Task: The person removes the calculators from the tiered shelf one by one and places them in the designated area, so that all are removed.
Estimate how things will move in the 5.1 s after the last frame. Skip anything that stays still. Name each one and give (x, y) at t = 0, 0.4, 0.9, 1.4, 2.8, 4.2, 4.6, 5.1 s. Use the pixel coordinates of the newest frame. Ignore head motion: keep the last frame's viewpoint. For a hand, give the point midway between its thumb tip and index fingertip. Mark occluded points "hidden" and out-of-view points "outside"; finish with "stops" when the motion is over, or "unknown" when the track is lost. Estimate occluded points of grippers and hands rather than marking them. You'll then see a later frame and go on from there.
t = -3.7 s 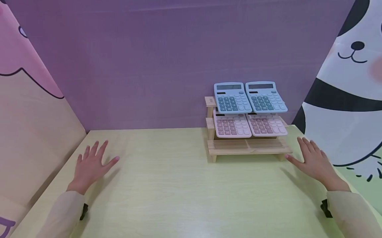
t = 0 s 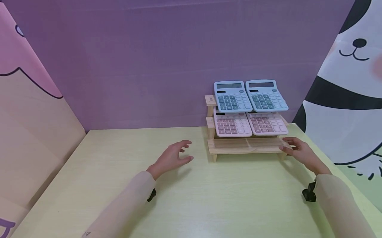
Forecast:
left hand: (200, 149) (210, 145) (218, 142) (220, 142) stops

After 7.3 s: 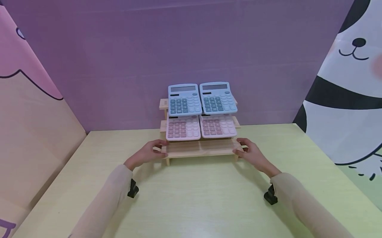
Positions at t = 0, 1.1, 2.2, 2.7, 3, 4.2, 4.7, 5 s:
right hand: (240, 144) (241, 144) (245, 142) (251, 130) (252, 123) (240, 109) stops

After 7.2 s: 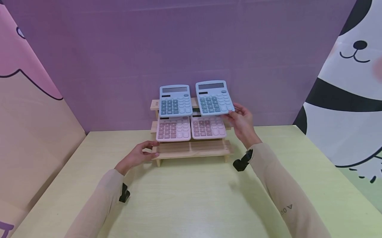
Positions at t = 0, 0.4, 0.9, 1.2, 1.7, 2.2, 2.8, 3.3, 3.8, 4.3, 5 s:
blue calculator: (214, 98) (221, 99) (232, 99) (238, 98) (248, 101) (249, 109) (248, 121) (246, 126) (245, 130) stops
right hand: (236, 108) (242, 109) (253, 109) (259, 109) (268, 111) (269, 119) (268, 129) (266, 133) (265, 136) stops

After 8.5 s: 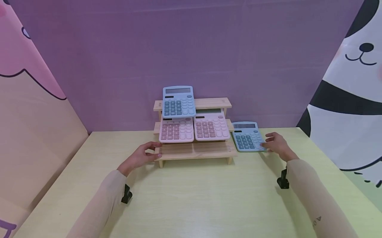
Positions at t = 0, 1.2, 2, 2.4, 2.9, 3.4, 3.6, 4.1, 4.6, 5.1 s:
right hand: (268, 139) (247, 127) (232, 120) (222, 118) (213, 115) (205, 113) (202, 113) stops

